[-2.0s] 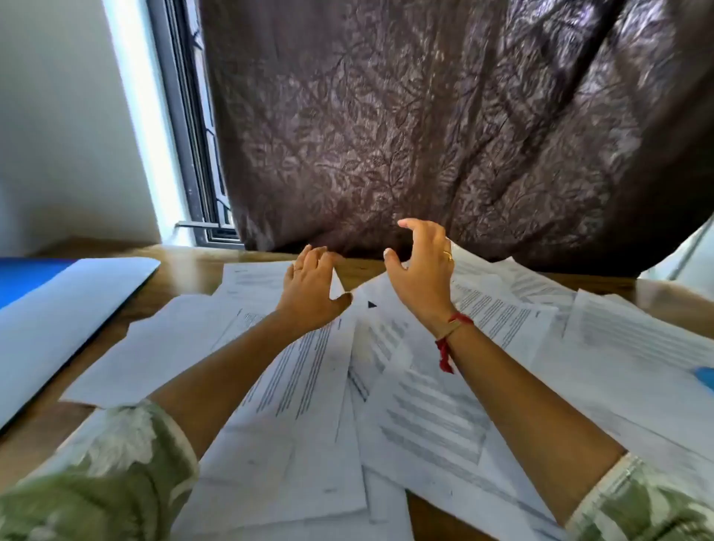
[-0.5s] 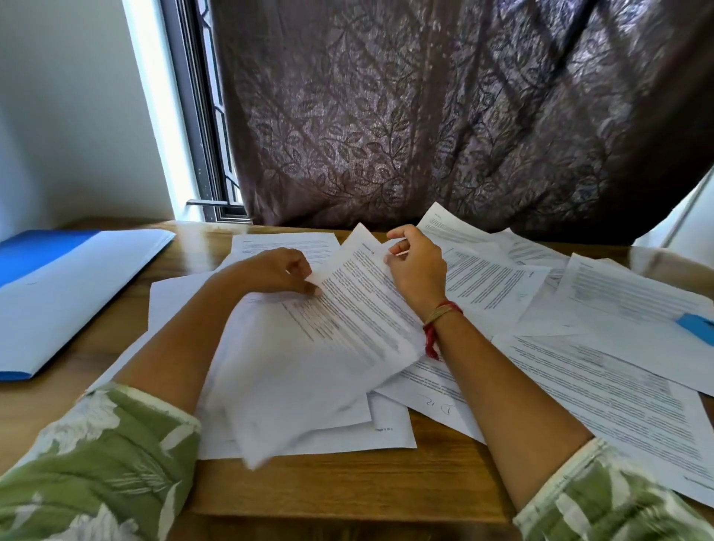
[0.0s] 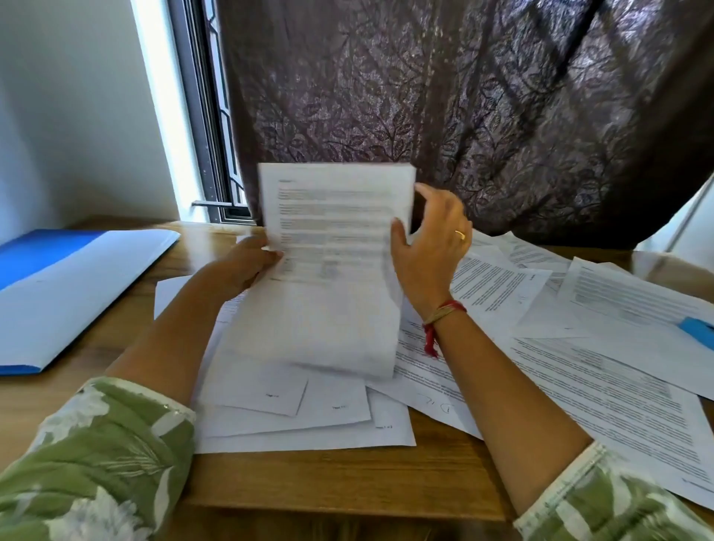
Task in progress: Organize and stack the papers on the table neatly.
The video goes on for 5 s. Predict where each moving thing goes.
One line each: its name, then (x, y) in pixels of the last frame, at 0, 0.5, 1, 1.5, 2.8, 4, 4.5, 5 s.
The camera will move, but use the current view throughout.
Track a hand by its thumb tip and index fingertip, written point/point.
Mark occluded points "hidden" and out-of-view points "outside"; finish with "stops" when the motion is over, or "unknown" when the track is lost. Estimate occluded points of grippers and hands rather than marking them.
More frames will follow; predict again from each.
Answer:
stack of printed papers: (329, 268) (191, 211) (243, 310) (265, 290) (255, 285) hidden (244, 288) (250, 311)
printed paper sheet: (259, 385) (259, 385) (322, 339) (346, 306) hidden hidden hidden hidden
printed paper sheet: (288, 245) (288, 245) (288, 245) (288, 245) (288, 245) (288, 245) (330, 259) (327, 205)
left hand: (279, 258)/(291, 245) (203, 252)/(208, 260) (216, 282)/(214, 277) (222, 270)/(223, 263) (204, 267)/(218, 249) unknown
right hand: (397, 219)/(416, 189) (340, 269)/(349, 268) (319, 304)/(334, 279) (347, 283)/(336, 263) (357, 254)/(364, 239) (299, 308)/(286, 286) (344, 261)/(348, 253) (330, 253)/(327, 195)

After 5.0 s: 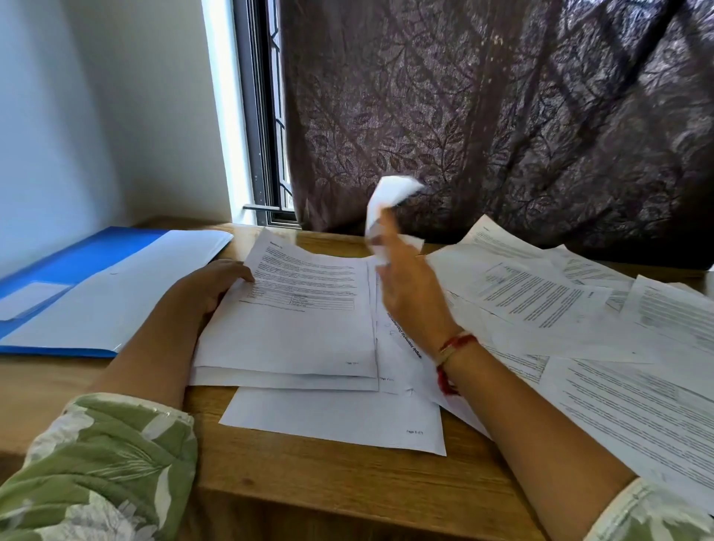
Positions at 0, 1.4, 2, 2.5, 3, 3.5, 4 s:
stack of printed papers: (296, 312) hidden hidden (298, 275) (288, 278) (263, 189) (357, 258)
printed paper sheet: hidden (323, 301) (292, 271) hidden hidden hidden hidden
right hand: (382, 260)/(385, 202) (298, 369)/(314, 330) (330, 297)/(325, 269) (308, 337)/(288, 304) (305, 336)/(288, 332) (360, 237)/(374, 217) (392, 273)/(388, 251)

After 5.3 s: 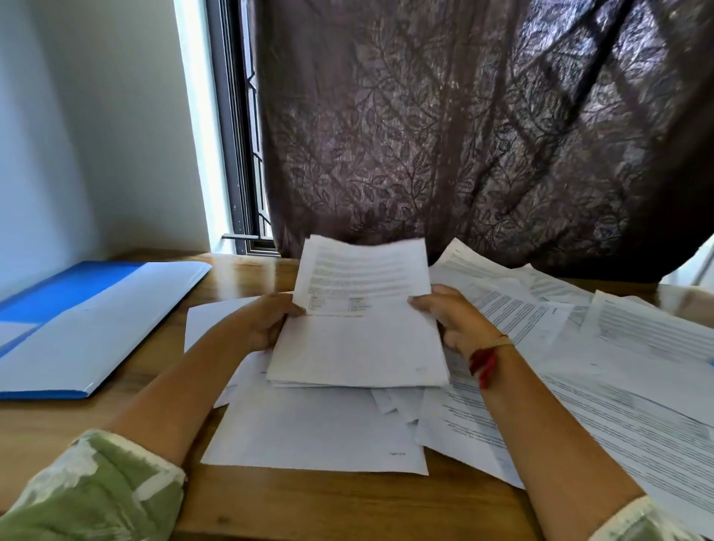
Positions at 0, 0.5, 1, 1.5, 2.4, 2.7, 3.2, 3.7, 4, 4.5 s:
stack of printed papers: (359, 312) (359, 331) (361, 329) (344, 335) (341, 332) (324, 340) (340, 346) (332, 347) (334, 351) (347, 364)
printed paper sheet: (513, 318) (513, 318) (513, 318) (498, 318) (379, 247) (350, 350) (345, 344) (427, 317) (421, 301) (401, 320)
left hand: (305, 316)/(314, 306) (280, 279)/(297, 297) (274, 263)/(315, 288) (274, 269)/(313, 306) (273, 273)/(303, 305) (269, 277)/(291, 302) (309, 330)/(305, 308) (288, 309)/(293, 302) (289, 310)/(293, 303) (298, 312)/(301, 308)
right hand: (408, 303)/(402, 298) (417, 322)/(407, 311) (411, 313)/(407, 293) (456, 316)/(474, 294) (418, 288)/(416, 281) (410, 315)/(403, 317) (418, 275)/(418, 282) (485, 298)/(504, 272) (472, 300)/(485, 276) (406, 268)/(404, 272)

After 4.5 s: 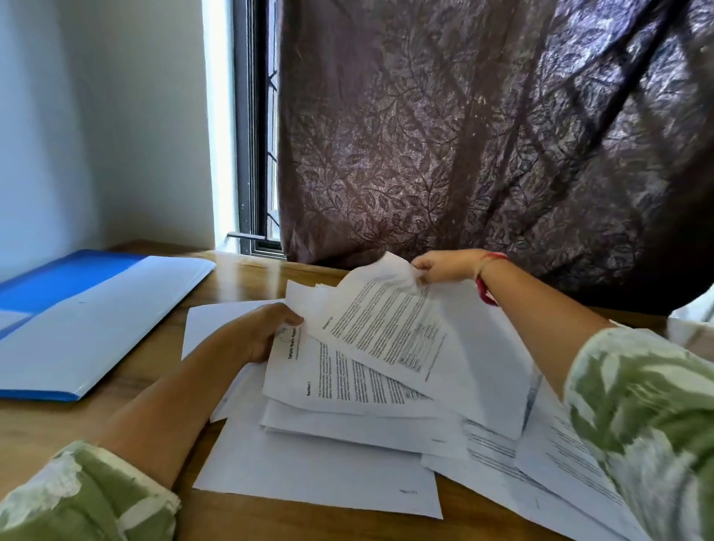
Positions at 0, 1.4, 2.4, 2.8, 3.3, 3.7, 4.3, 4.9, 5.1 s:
stack of printed papers: (351, 379) (369, 355) (341, 357) (341, 358) (339, 354) (342, 354) (331, 373) (343, 367) (337, 371)
printed paper sheet: (418, 340) (390, 354) hidden hidden hidden hidden hidden hidden hidden
pair of printed sheets: (558, 463) (558, 463) (558, 463) (558, 463) (621, 475) (569, 367) (378, 395) (383, 375) (383, 380)
left hand: (304, 322)/(307, 317) (310, 311)/(312, 314) (302, 333)/(305, 310) (307, 334)/(311, 311) (302, 327)/(302, 307) (299, 332)/(301, 309) (292, 277)/(312, 301) (314, 330)/(318, 319) (312, 327)/(320, 318)
right hand: (419, 283)/(416, 287) (427, 327)/(424, 324) (468, 333)/(478, 318) (515, 433)/(537, 385) (508, 497)/(498, 463) (601, 348)/(603, 321) (384, 298)/(382, 293) (379, 364)/(372, 313) (374, 343)/(372, 304)

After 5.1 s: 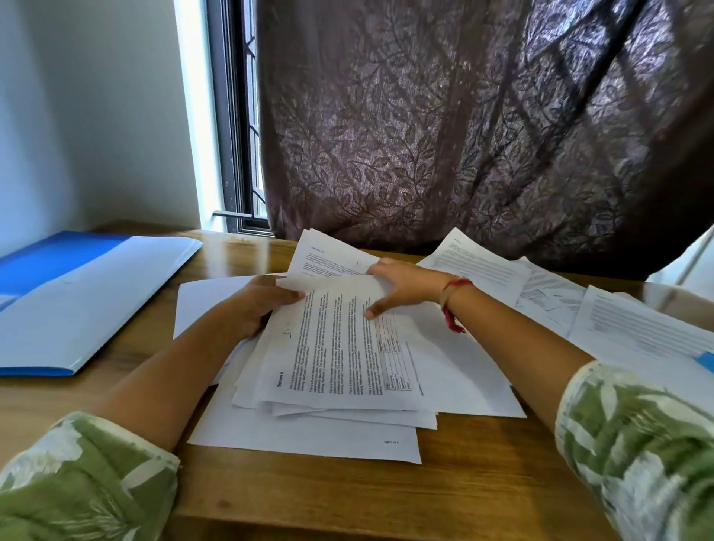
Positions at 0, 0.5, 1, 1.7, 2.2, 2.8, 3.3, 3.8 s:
stack of printed papers: (329, 340) (321, 345) (351, 326) (324, 313) (274, 263) (279, 285) (278, 279) (299, 318)
pair of printed sheets: (374, 348) (399, 261) (362, 326) hidden hidden hidden hidden hidden
printed title sheet: (469, 362) (469, 362) (469, 362) (469, 362) (459, 359) (444, 353) (440, 304) (384, 362)
left hand: (303, 299)/(310, 290) (295, 258)/(304, 282) (290, 298)/(283, 278) (292, 290)/(288, 274) (227, 265)/(216, 269) (229, 279)/(236, 281) (230, 277)/(236, 270) (275, 296)/(279, 268)
right hand: (364, 313)/(362, 276) (440, 263)/(435, 254) (394, 298)/(395, 290) (454, 292)/(469, 286) (424, 400)/(389, 338) (371, 372)/(364, 335) (474, 286)/(462, 260) (326, 256)/(326, 232)

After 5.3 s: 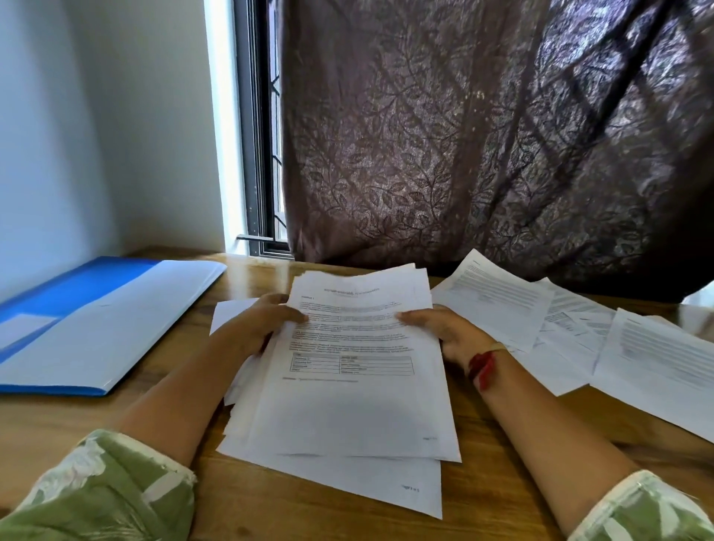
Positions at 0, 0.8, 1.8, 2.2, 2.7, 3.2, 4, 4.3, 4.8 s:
stack of printed papers: (351, 363) (353, 336) (338, 319) (250, 261) (286, 286) (291, 306) (316, 346) (313, 332) (267, 328)
printed sheet with table: (357, 474) (357, 474) (357, 474) (357, 474) (364, 405) (456, 322) (321, 352) hidden hidden
printed paper sheet: hidden hidden hidden (402, 339) (402, 339) (402, 339) (402, 339) (402, 339) (373, 329)
left hand: (310, 322)/(308, 307) (314, 298)/(314, 273) (298, 296)/(305, 280) (222, 297)/(223, 289) (242, 296)/(246, 284) (246, 300)/(251, 286) (275, 301)/(285, 302) (272, 313)/(284, 292) (223, 315)/(236, 294)
right hand: (393, 317)/(389, 310) (393, 291)/(389, 282) (406, 284)/(405, 275) (385, 316)/(387, 314) (383, 354)/(402, 326) (472, 248)/(525, 193) (355, 322)/(380, 263) (372, 283)/(405, 253) (400, 338)/(421, 317)

